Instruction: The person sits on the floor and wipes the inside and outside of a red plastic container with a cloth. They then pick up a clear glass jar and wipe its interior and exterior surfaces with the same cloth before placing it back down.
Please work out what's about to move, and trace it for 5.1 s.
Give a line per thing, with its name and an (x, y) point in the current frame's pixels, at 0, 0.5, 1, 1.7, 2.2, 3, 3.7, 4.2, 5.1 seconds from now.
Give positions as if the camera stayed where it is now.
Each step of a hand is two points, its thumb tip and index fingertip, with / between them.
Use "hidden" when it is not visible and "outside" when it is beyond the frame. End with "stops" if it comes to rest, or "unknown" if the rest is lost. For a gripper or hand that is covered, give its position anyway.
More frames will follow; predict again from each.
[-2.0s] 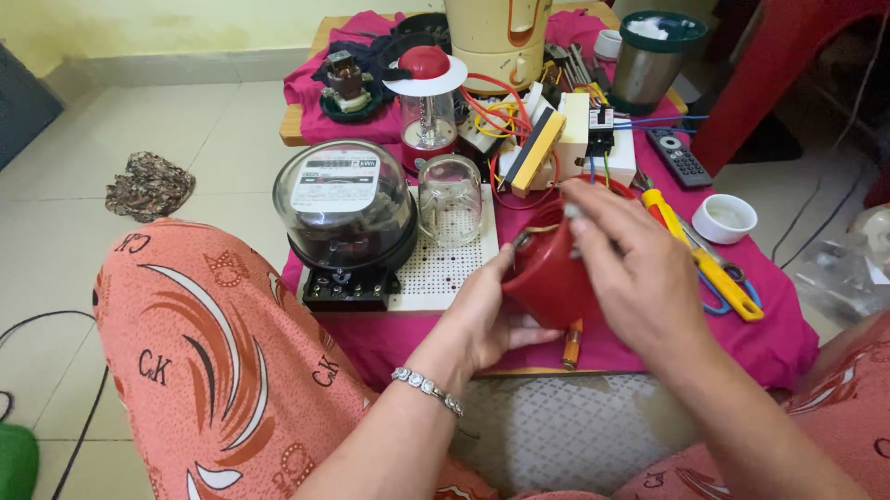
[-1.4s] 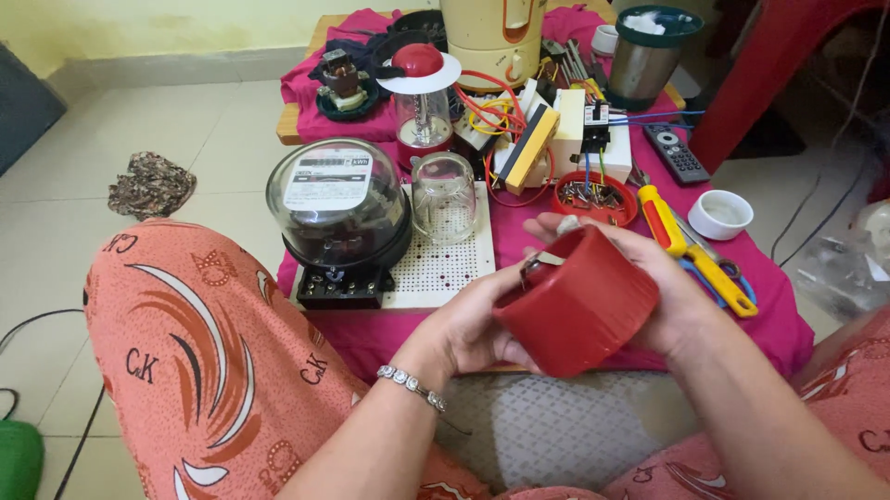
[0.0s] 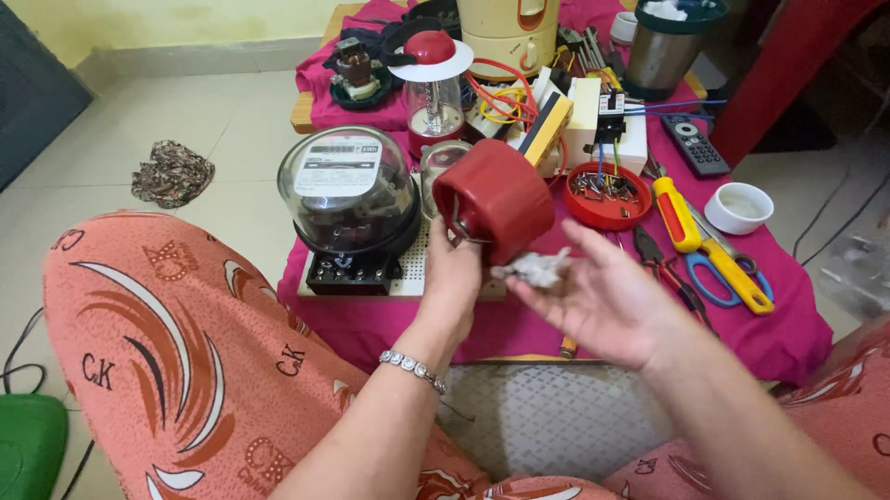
red plastic blender base container: (494, 199) (511, 220) (557, 265) (589, 299) (549, 265) (555, 245) (480, 210) (483, 204) (521, 223)
small grey-white cloth: (534, 268) (544, 240) (578, 229) (628, 253) (597, 234) (616, 228) (538, 214) (575, 215) (582, 252)
left hand: (476, 221)/(473, 213) (505, 248)/(506, 234) (529, 282)/(510, 257) (532, 305)/(540, 248) (504, 257)/(511, 233) (549, 273)/(554, 249) (517, 254)/(514, 241) (512, 241)/(509, 228) (516, 240)/(524, 227)
right hand: (573, 212)/(530, 257) (550, 248)/(541, 207) (584, 219)/(572, 209) (600, 236)/(599, 237) (592, 224)/(577, 201) (610, 213)/(578, 222) (522, 254)/(562, 185) (587, 211)/(579, 178) (563, 248)/(555, 237)

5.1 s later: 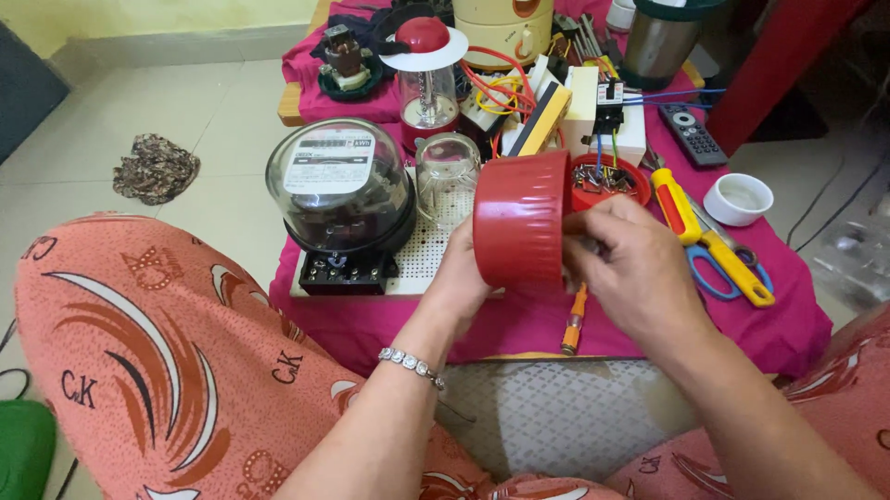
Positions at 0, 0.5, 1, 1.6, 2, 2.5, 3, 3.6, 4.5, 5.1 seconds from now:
red plastic blender base container: (521, 221) (501, 223) (528, 239) (515, 231) (511, 228) (545, 250) (490, 210) (548, 246) (520, 220) (558, 254)
small grey-white cloth: (584, 250) (582, 244) (575, 310) (575, 291) (590, 253) (599, 314) (600, 231) (600, 245) (649, 220) (612, 213)
left hand: (516, 238)/(524, 225) (503, 246)/(509, 233) (448, 293)/(453, 283) (444, 308)/(449, 298) (484, 265)/(489, 254) (504, 247)/(511, 237) (512, 248)/(520, 241) (537, 262)/(547, 253) (534, 264)/(546, 263) (560, 298)/(575, 313)
right hand: (564, 247)/(556, 235) (577, 232)/(582, 224) (575, 272)/(563, 268) (564, 261)/(554, 263) (595, 220)/(591, 222) (579, 265)/(584, 262) (623, 204)/(612, 200) (577, 256)/(585, 223) (666, 182)/(665, 162) (591, 239)/(611, 178)

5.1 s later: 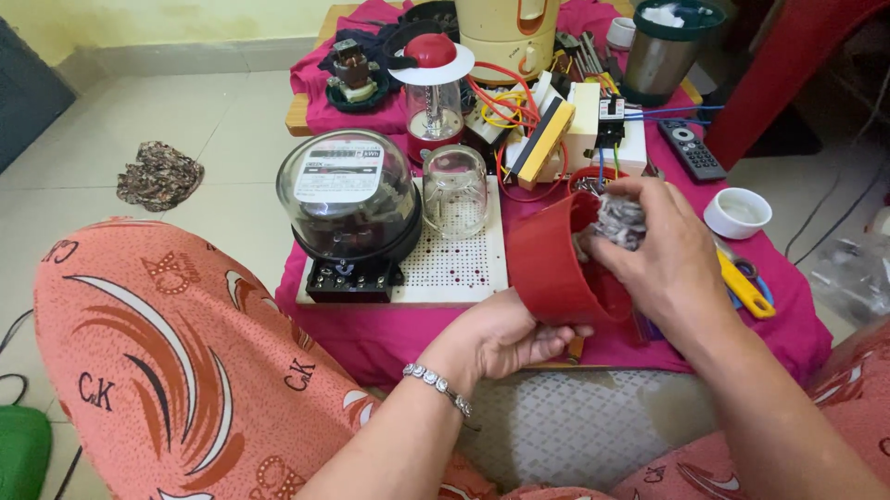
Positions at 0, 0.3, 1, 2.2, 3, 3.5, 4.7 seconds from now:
red plastic blender base container: (563, 261) (573, 253) (561, 231) (537, 210) (532, 217) (506, 195) (589, 232)
small grey-white cloth: (617, 222) (633, 229) (659, 212) (675, 193) (650, 217) (601, 257) (643, 283)
clear glass jar: (455, 192) (455, 192) (455, 192) (455, 192) (455, 192) (455, 192) (484, 182)
left hand: (565, 304)/(580, 319) (560, 288)/(571, 288) (556, 281)/(564, 298) (539, 263)/(552, 277) (535, 260)/(551, 269) (452, 221)/(444, 183) (504, 201)/(440, 149)
right hand: (597, 247)/(617, 188) (613, 241)/(625, 228) (685, 180)/(651, 200) (685, 179)/(657, 188) (652, 213)/(637, 183) (609, 209)/(574, 230) (611, 216)/(620, 259)

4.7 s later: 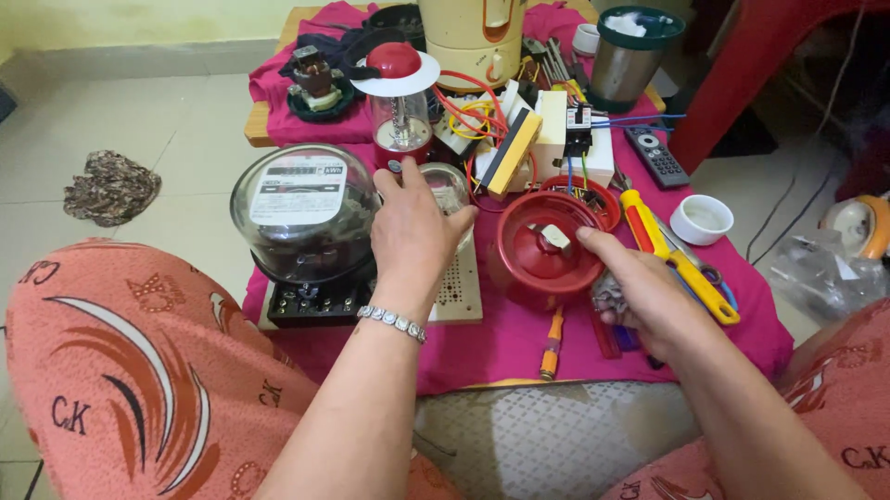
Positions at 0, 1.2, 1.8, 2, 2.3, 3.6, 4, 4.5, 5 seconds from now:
red plastic blender base container: (551, 247) (414, 212) stops
small grey-white cloth: (609, 293) (482, 264) (589, 223) (605, 231) (571, 239) (550, 283) (580, 253) (547, 294) (567, 271)
clear glass jar: (445, 199) (375, 210) (481, 262) (505, 277) (514, 289) (504, 278) (496, 293) (491, 287) (489, 290)
left hand: (471, 214)/(405, 162) (329, 195)/(402, 201) (424, 236)/(497, 249) (445, 253)/(514, 264) (461, 248)/(509, 259) (490, 245)/(472, 207) (495, 228)/(497, 222) (503, 237)/(488, 192) (496, 235)/(483, 211)
right hand: (576, 228)/(586, 269) (448, 217)/(466, 242) (613, 222)/(603, 208) (629, 225)/(619, 211) (578, 248)/(585, 229) (541, 257)/(538, 273) (552, 255)/(553, 246) (533, 261)/(540, 295) (545, 257)/(550, 274)

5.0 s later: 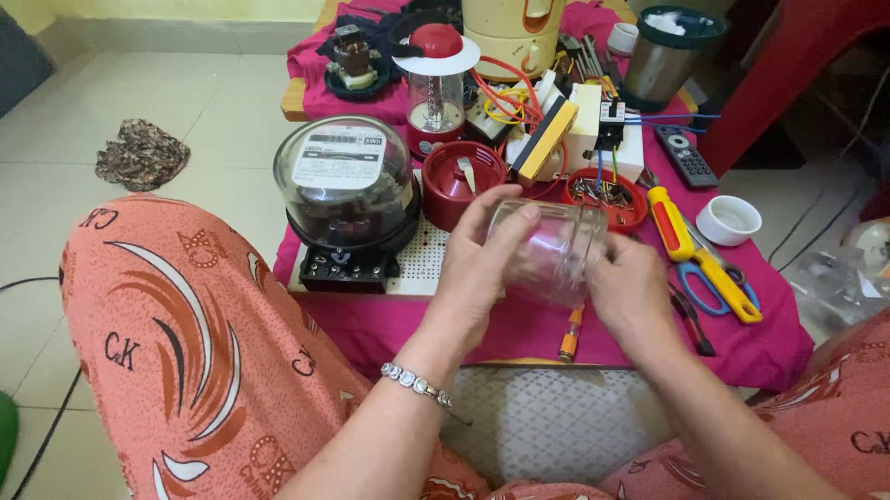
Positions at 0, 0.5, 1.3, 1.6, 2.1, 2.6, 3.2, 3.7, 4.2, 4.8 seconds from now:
small grey-white cloth: (595, 257) (598, 242) (599, 239) (563, 257) (590, 248) (551, 287) (597, 237) (518, 276) (531, 224) (513, 238)
clear glass jar: (547, 251) (536, 259) (541, 260) (552, 246) (530, 254) (522, 248) (481, 218) (521, 244) (548, 234) (542, 239)
left hand: (537, 212)/(520, 191) (476, 179)/(498, 200) (486, 184)/(505, 205) (510, 199)/(509, 189) (496, 196)/(487, 209) (489, 199)/(458, 210) (407, 218)/(470, 199) (472, 191)/(484, 219) (570, 231)/(504, 181) (564, 223)/(486, 199)
right hand: (575, 241)/(577, 259) (578, 248)/(576, 236) (584, 249)/(578, 221) (568, 236)/(563, 263) (577, 252)/(575, 254) (541, 274)/(549, 292) (613, 232)/(591, 211) (525, 284)/(515, 265) (553, 259)/(551, 249) (530, 277)/(517, 274)

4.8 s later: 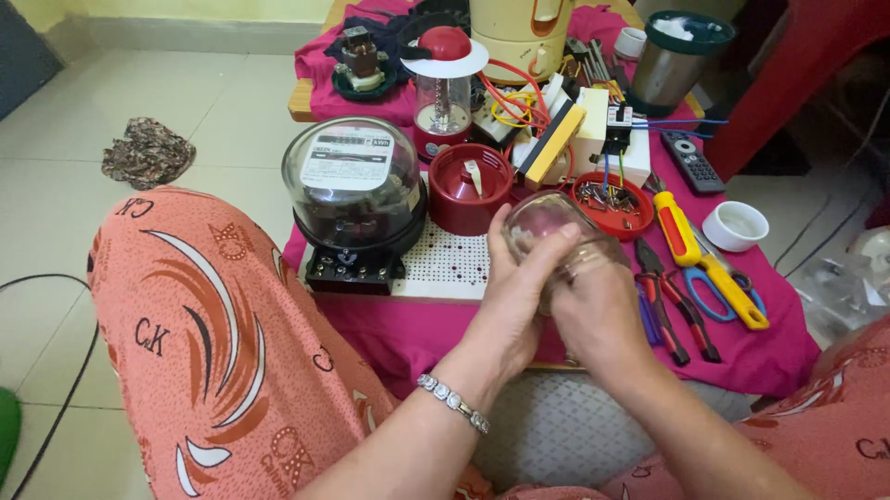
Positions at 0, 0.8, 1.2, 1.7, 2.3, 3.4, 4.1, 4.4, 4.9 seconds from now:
small grey-white cloth: (528, 239) (547, 220) (559, 221) (557, 241) (566, 237) (528, 290) (541, 265) (551, 218) (570, 213)
clear glass jar: (559, 240) (564, 242) (593, 232) (588, 248) (599, 245) (516, 232) (555, 234) (562, 241) (584, 233)
left hand: (584, 224)/(502, 200) (587, 231)/(507, 204) (576, 226)/(506, 189) (537, 204)/(532, 188) (537, 202)/(559, 216) (481, 202)/(518, 201) (539, 205)/(510, 207) (579, 228)/(535, 203) (597, 242)/(531, 185)
right hand: (544, 278)/(531, 275) (558, 238)/(553, 216) (578, 235)/(588, 196) (556, 257)/(547, 229) (563, 256)/(565, 217) (556, 325)/(519, 269) (553, 280)/(518, 253) (572, 215)/(557, 208) (587, 226)/(581, 201)

